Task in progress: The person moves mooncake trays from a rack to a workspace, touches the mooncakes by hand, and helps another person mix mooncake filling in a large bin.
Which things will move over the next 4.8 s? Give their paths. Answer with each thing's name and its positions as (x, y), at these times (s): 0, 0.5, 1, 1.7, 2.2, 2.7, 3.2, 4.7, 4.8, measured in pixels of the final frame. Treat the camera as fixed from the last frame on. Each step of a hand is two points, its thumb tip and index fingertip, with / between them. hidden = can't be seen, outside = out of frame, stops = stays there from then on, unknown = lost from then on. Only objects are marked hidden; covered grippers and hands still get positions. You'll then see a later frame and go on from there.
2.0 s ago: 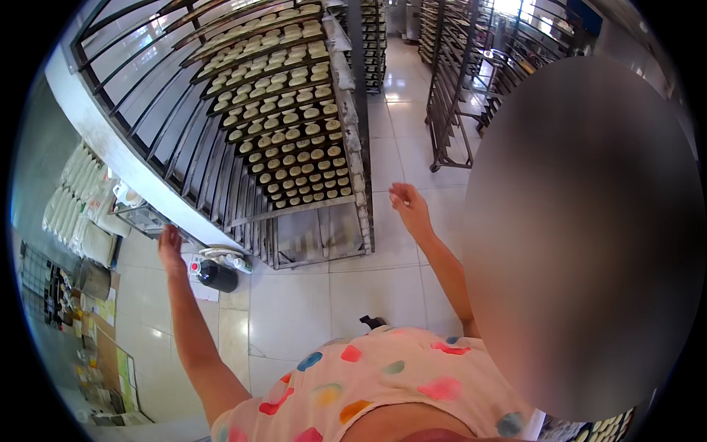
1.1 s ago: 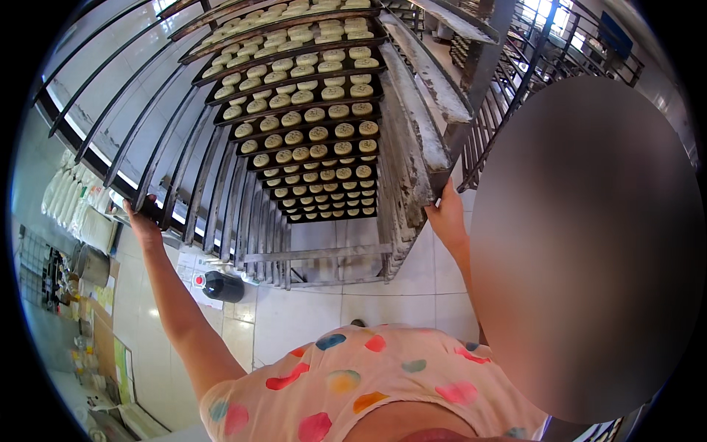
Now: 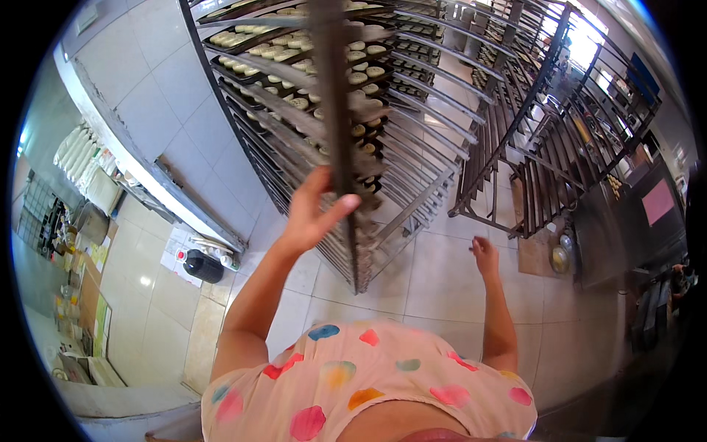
wheeled metal tray rack: (342, 133) (359, 119) (296, 86) (260, 68) (295, 69) (290, 51) (299, 45) (260, 56) (261, 55)
left hand: (355, 201)/(345, 176) (429, 189)/(430, 174) (227, 168)/(235, 174) (219, 119)/(227, 122) (244, 61)/(251, 65) (266, 32)/(277, 34) (254, 34)/(263, 38) (235, 65)/(239, 63) (234, 63)/(239, 62)
right hand: (475, 242)/(475, 240) (467, 237)/(465, 233) (283, 143)/(291, 132) (238, 126)/(252, 107) (271, 127)/(290, 132) (275, 114)/(291, 115) (280, 89)/(301, 93) (316, 97)/(338, 101) (320, 98)/(342, 102)

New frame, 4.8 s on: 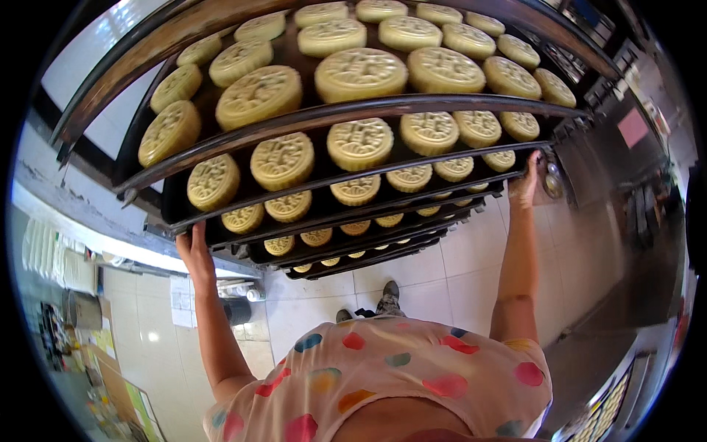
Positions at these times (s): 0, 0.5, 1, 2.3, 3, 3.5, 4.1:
wheeled metal tray rack: (342, 138) (394, 123) (404, 139) (405, 193) (257, 50) stops
black baking tray of mooncakes: hidden hidden hidden (393, 189) (384, 201) (389, 194) (436, 358)
left hand: (197, 218)/(194, 207) (184, 229)/(174, 220) (204, 310)/(191, 304) (189, 283)/(174, 276) (260, 349)/(258, 331) (267, 321)/(263, 299) outside/(296, 415)
right hand: (537, 153)/(523, 141) (532, 143)/(510, 133) (527, 131)/(501, 124) (536, 151)/(508, 140) (525, 208)/(509, 203) (511, 190)/(496, 177) (531, 371)/(531, 365)

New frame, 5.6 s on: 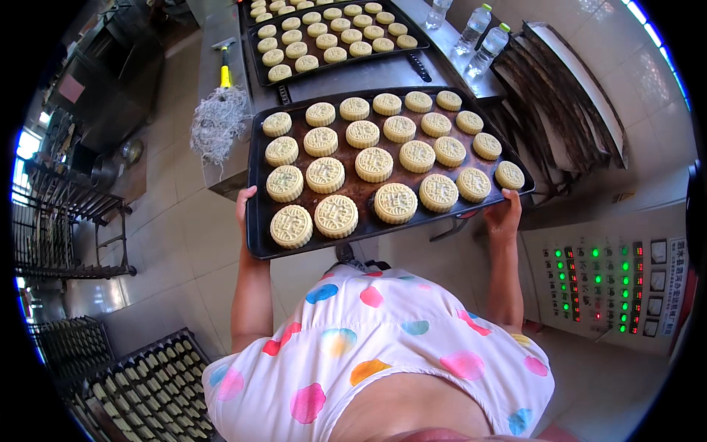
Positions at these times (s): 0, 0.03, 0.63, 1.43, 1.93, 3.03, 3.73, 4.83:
black baking tray of mooncakes: (378, 164) (379, 157) (395, 147) (382, 115) (378, 115) (367, 113) (366, 107) (373, 107)
round patterned mooncake: (336, 215) (338, 208) (379, 216) (351, 172) (358, 166) (351, 166) (354, 157) (359, 151)
round patterned mooncake: (325, 175) (327, 168) (363, 180) (338, 140) (341, 132) (341, 132) (341, 132) (347, 113)
round patterned mooncake: (449, 151) (449, 147) (456, 150) (427, 115) (428, 106) stops
left hand: (255, 186)/(280, 173) (258, 180)/(283, 168) (306, 209)/(325, 204) (290, 168)/(297, 175) (294, 161)/(296, 172) (289, 158)/(299, 165) (285, 155)/(297, 162) (289, 150)/(297, 157)
right hand: (505, 190)/(499, 178) (504, 183)/(498, 172) (503, 181)/(492, 171) (473, 138)/(463, 133) (459, 144)/(452, 152) (343, 175)/(338, 147) (346, 159)/(349, 135) (357, 115)/(359, 96)

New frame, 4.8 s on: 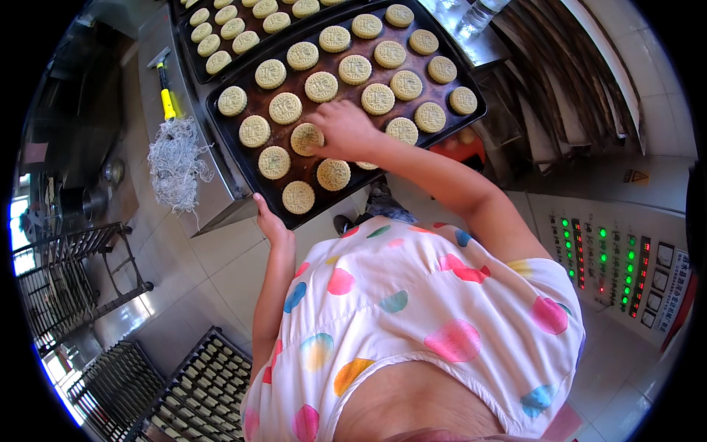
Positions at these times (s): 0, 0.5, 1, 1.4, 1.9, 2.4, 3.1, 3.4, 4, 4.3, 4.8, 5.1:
black baking tray of mooncakes: (342, 102) (344, 102) (345, 100) (339, 97) (348, 102) (340, 86) (339, 76) (337, 68) stops
round patterned mooncake: (334, 173) (334, 173) (334, 173) (334, 173) (336, 178) (320, 166) (311, 152) stops
round patterned mooncake: (307, 139) (309, 130) (309, 130) (309, 130) (309, 140) (297, 127) (292, 111) stops
round patterned mooncake: (405, 85) (406, 86) (409, 86) (406, 71) (417, 83) (406, 67) (407, 50) (404, 44) (401, 45) (401, 45) (402, 48) (404, 50)
left hand: (255, 195)/(267, 190) (257, 193)/(266, 193) (256, 192)/(265, 192) (252, 190)/(263, 189) (255, 195)/(269, 196) (244, 185)/(254, 186) (235, 191)/(245, 187) (237, 184)/(246, 182) stops
right hand: (319, 146)/(316, 119) (409, 100)/(398, 68) (413, 97)/(398, 71) (438, 75)/(443, 63) (492, 112)/(477, 115) (478, 94)/(462, 101) (476, 77)/(459, 82) (470, 69)/(454, 77) (461, 75)/(456, 79) (459, 76)/(451, 79) (459, 80)/(455, 84) (461, 82)/(456, 85)

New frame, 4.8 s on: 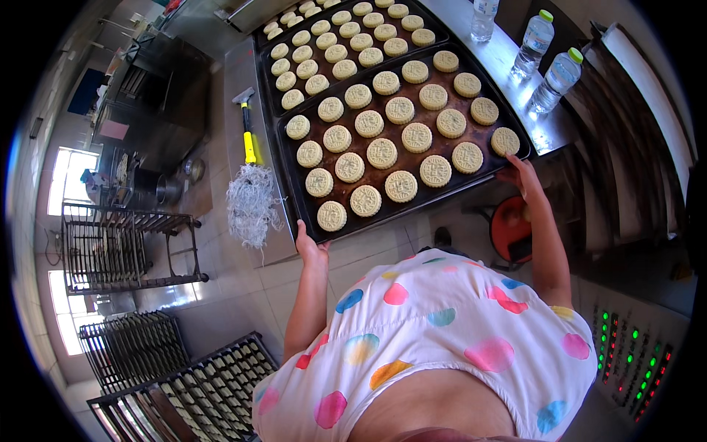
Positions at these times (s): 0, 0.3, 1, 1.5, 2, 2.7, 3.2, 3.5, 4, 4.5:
round patterned mooncake: (366, 200) (366, 201) (379, 209) (380, 207) (384, 211) hidden hidden hidden hidden hidden
round patterned mooncake: (349, 167) (351, 168) (360, 178) (362, 177) (365, 183) hidden hidden hidden hidden hidden
round patterned mooncake: (451, 123) (452, 125) (459, 141) (457, 142) (461, 153) hidden hidden hidden hidden hidden
left hand: (299, 220)/(307, 218) (301, 219)/(309, 217) (330, 239)/(334, 230) (344, 245)/(339, 234) (351, 244)/(348, 237) (321, 401)/(324, 395) (293, 429)/(293, 424) (275, 440)/(276, 435) outside (227, 424)/(228, 420)
right hand: (507, 153)/(506, 155) (508, 155)/(506, 157) (517, 179)/(518, 166) (516, 174)/(518, 164) (452, 231)/(446, 226) (319, 379)/(320, 374) (269, 405)/(274, 402) (244, 401)/(247, 399) (211, 403)/(211, 398) (207, 396)/(211, 397)

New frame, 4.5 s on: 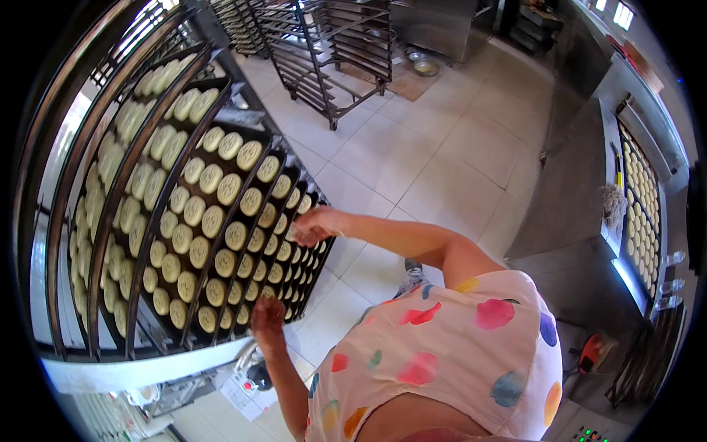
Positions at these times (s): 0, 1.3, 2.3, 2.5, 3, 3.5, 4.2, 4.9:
left hand: (259, 306)/(265, 298) (406, 109)/(406, 108) (487, 46)/(484, 46) (511, 40)/(508, 42) (507, 29)/(505, 28) (521, 21)/(519, 22) (520, 13)/(518, 14) (532, 4)/(531, 5)
right hand: (300, 223)/(298, 230) (522, 174)/(521, 176) (539, 93)/(540, 94) (550, 89)/(550, 91) (553, 56)/(554, 58) (548, 44)/(548, 45) (545, 23)/(545, 24) (543, 12)/(543, 12)

